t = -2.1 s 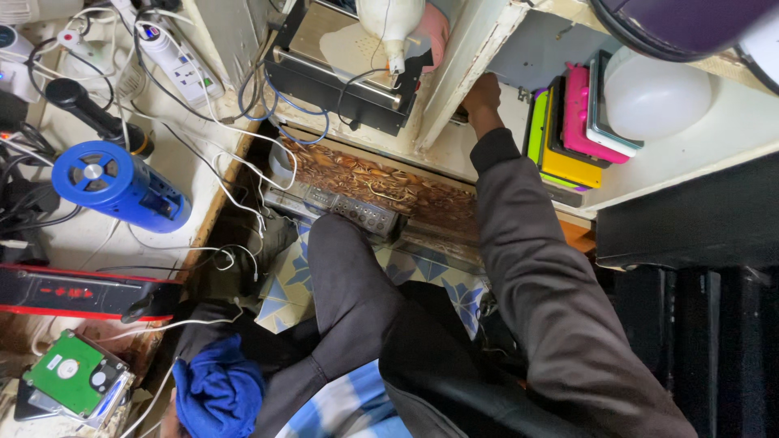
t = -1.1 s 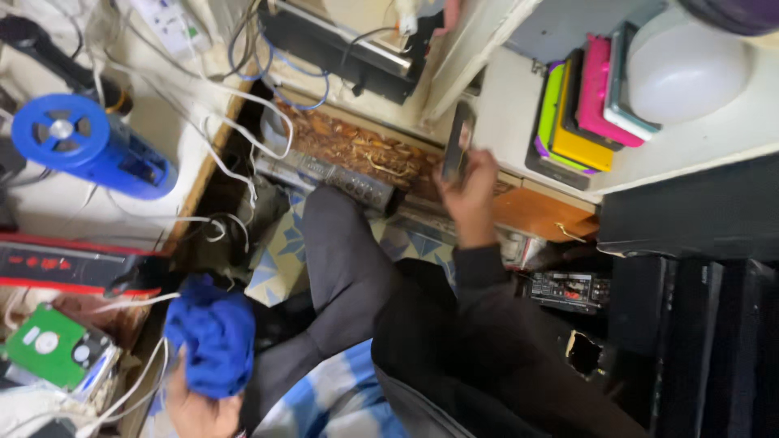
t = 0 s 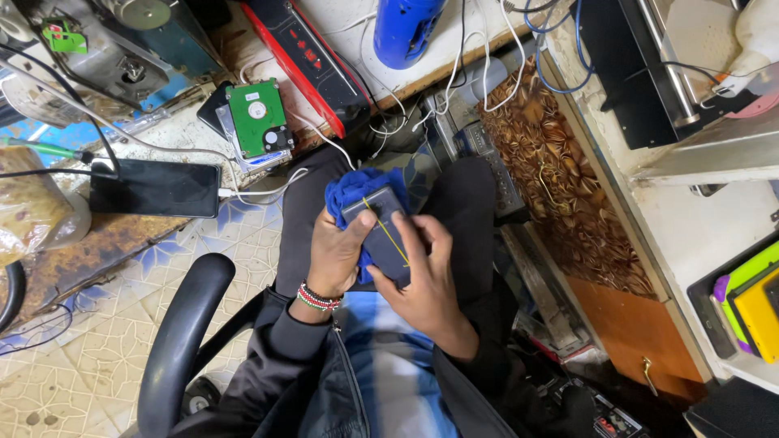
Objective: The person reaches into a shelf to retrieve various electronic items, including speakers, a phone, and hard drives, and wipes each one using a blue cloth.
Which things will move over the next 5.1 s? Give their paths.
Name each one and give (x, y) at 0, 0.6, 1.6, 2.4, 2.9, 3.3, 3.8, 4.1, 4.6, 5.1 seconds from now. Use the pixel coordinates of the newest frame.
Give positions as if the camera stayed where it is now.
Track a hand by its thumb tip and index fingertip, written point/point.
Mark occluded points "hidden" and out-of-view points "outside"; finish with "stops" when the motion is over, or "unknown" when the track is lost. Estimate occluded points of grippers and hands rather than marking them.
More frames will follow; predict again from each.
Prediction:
blue cloth: (355, 201) (355, 212) (414, 219) (388, 207) (399, 230) (387, 225) (401, 217) (392, 209) (424, 204) (399, 199)
black portable drive with red-and-white sticker and yellow band: (383, 234) (406, 237) hidden (414, 265) (415, 281) (410, 277) (417, 277) (409, 280) (452, 232) (419, 233)
left hand: (376, 218)/(371, 200) (385, 233)/(373, 225) (412, 258)/(401, 275) (390, 212)/(407, 194) (391, 213)/(409, 218) (368, 187)/(400, 200) (411, 223)/(391, 241) (398, 210)/(396, 222) (434, 260)/(432, 215) (406, 235)/(411, 206)
right hand: (373, 272)/(395, 224) (389, 281)/(416, 217) (395, 283)/(396, 255) (399, 285)/(422, 235) (400, 304)/(408, 262) (393, 310)/(408, 253) (422, 274)/(440, 230) (412, 274)/(410, 259) (443, 266)/(441, 255) (432, 272)/(437, 227)

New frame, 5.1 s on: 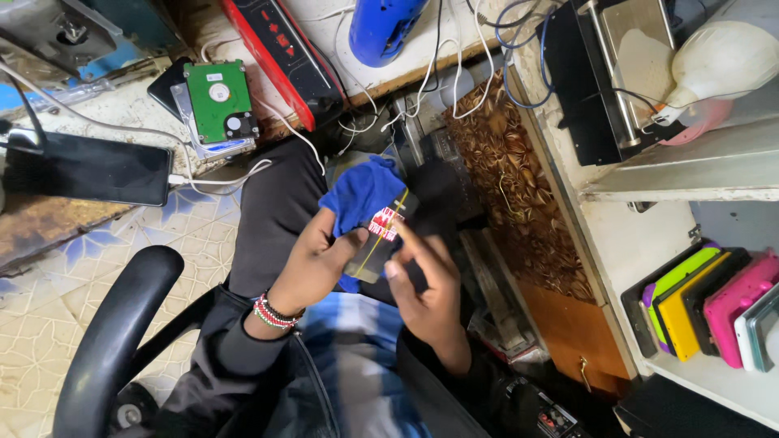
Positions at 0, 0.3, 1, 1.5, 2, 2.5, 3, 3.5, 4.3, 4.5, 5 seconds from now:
blue cloth: (363, 197) (365, 201) (361, 190) (330, 217) (323, 206) (351, 217) (332, 212) (332, 206) (368, 226) (366, 228) (353, 233)
black portable drive with red-and-white sticker and yellow band: (382, 234) (397, 240) (414, 244) (353, 282) (390, 243) (403, 243) (376, 261) (388, 239) (410, 240) (409, 239) (397, 237)
left hand: (368, 235)/(375, 205) (375, 238)/(371, 221) (354, 236)/(356, 219) (340, 230)/(333, 231) (299, 181)/(325, 181) (336, 249)/(349, 225) (372, 247)/(359, 220) (295, 192)/(346, 179) (381, 274)/(389, 248) (359, 255)/(373, 235) (384, 258)/(380, 238)
right hand: (393, 273)/(400, 228) (408, 259)/(451, 217) (409, 271)/(432, 234) (337, 311)/(352, 263) (398, 279)/(403, 253) (402, 281)/(404, 256) (371, 296)/(372, 271) (392, 283)/(389, 262) (398, 279)/(400, 254) (387, 279)/(392, 250) (370, 293)/(378, 275)

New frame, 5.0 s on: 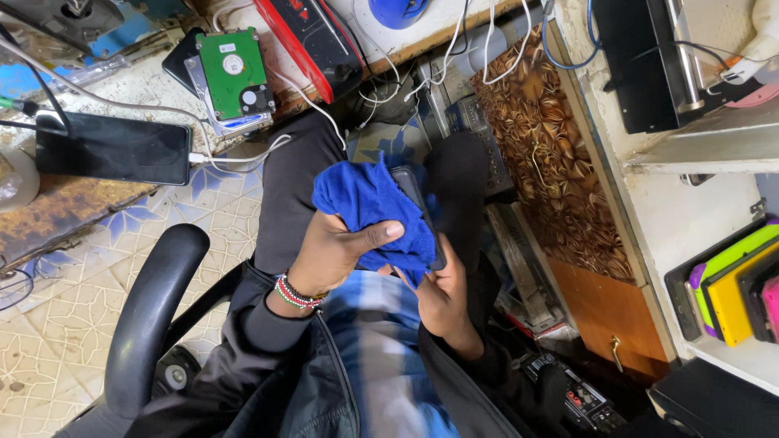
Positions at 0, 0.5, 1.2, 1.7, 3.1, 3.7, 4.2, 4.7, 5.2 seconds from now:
blue cloth: (375, 213) (366, 213) (358, 206) (351, 208) (368, 216) (358, 211) (338, 211) (388, 236) (379, 231)
black portable drive with red-and-white sticker and yellow band: (421, 217) (413, 258) (418, 213) (400, 221) (410, 209) (403, 209) (392, 206) (445, 231) (438, 235)
left hand: (408, 239)/(403, 218) (362, 188)/(367, 190) (366, 214)/(398, 190) (397, 208)/(389, 199) (397, 233)/(399, 209) (359, 180)/(373, 214) (345, 184)/(359, 182) (410, 257)/(417, 215) (418, 253)/(422, 224)
right hand: (394, 274)/(402, 256) (377, 276)/(382, 266) (406, 272)/(409, 244) (384, 272)/(392, 249) (439, 260)/(424, 214) (388, 273)/(394, 231) (424, 254)/(436, 218) (477, 225)/(474, 202) (454, 229)/(461, 194)

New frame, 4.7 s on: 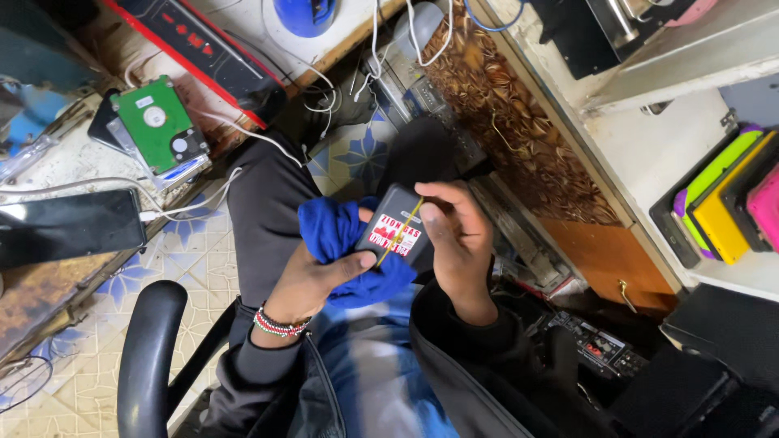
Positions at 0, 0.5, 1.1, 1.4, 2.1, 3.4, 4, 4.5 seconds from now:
blue cloth: (346, 247) (335, 245) (316, 239) (317, 241) (319, 245) (324, 244) (340, 256) (296, 234)
black portable drive with red-and-white sticker and yellow band: (399, 229) (393, 235) (369, 215) (363, 217) (361, 217) (378, 209) (403, 249) (364, 244)
left hand: (372, 262)/(370, 220) (378, 257)/(377, 227) (361, 232)/(362, 213) (350, 223)/(354, 208) (328, 218)/(341, 203) (362, 251)/(354, 210) (369, 260)/(373, 235) (325, 229)/(333, 214)
right hand: (427, 216)/(421, 193) (405, 226)/(406, 188) (375, 247)/(393, 181) (374, 248)/(389, 185) (371, 247)/(387, 184) (387, 243)/(398, 170) (432, 222)/(407, 194) (400, 260)/(400, 206)

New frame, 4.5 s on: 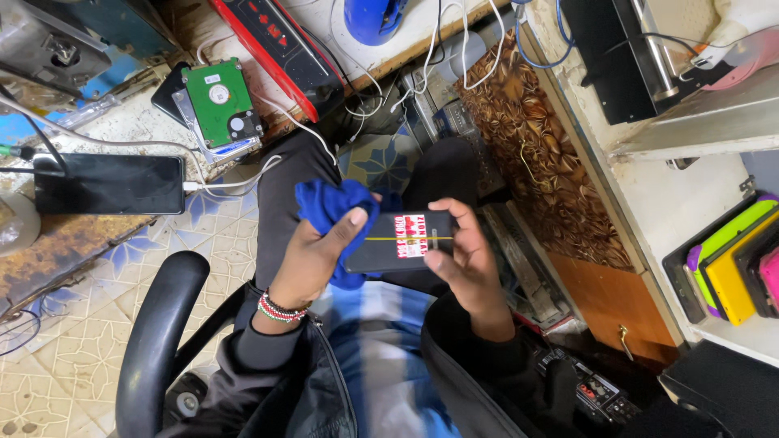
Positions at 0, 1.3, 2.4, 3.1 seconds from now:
blue cloth: (337, 221) (316, 223) (328, 212) (397, 211)
black portable drive with red-and-white sticker and yellow band: (402, 241) (407, 118) (357, 56) (357, 56)
left hand: (366, 220)/(375, 208) (310, 199)/(319, 205) (328, 216)/(333, 196) (389, 235)/(394, 219)
right hand: (431, 262)/(436, 212) (394, 161)/(423, 136) (396, 184)/(387, 173) (407, 221)/(414, 215)

